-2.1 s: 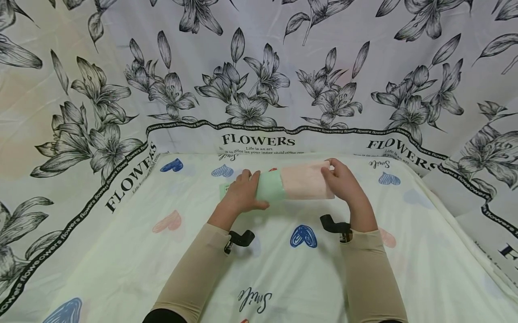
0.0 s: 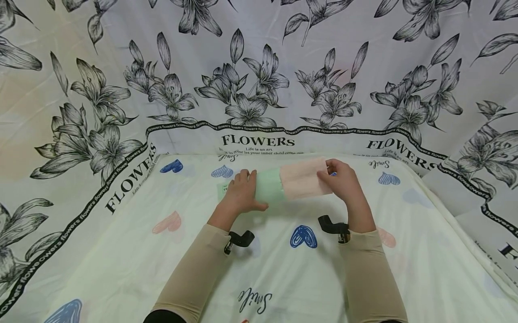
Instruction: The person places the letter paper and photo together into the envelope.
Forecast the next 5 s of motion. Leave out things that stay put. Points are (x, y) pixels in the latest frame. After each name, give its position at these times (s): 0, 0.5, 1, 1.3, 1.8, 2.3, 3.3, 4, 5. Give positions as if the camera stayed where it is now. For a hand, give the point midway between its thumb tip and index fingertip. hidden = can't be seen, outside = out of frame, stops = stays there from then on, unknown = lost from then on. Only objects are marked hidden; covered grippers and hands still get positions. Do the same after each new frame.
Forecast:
folded pink letter paper with photo: (303, 179) (301, 179) (298, 178) (295, 179) (293, 179) (291, 179) (287, 180) (283, 183) (281, 182)
right hand: (316, 170) (313, 169) (316, 169) (313, 171) (314, 170) (312, 173) (309, 177) (304, 178) (300, 180)

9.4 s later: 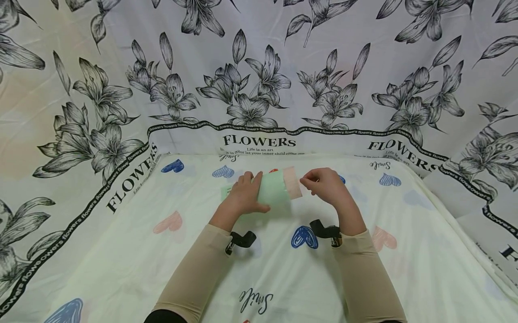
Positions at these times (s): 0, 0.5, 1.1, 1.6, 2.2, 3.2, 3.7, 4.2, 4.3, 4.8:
right hand: (296, 182) (292, 185) (294, 185) (291, 186) (288, 185) (285, 186) (284, 187) (283, 189) stops

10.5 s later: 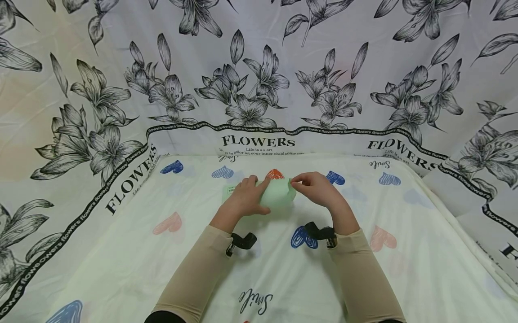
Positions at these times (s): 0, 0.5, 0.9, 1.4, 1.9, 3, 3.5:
light green envelope: (258, 196) (258, 202) (257, 208) (257, 211) (257, 211) (244, 205) (250, 211)
left hand: (265, 195) (266, 202) (266, 209) (267, 216) (265, 217) (247, 210) (241, 184)
right hand: (286, 184) (287, 184) (288, 184) (288, 184) (287, 184) (289, 185) (299, 175)

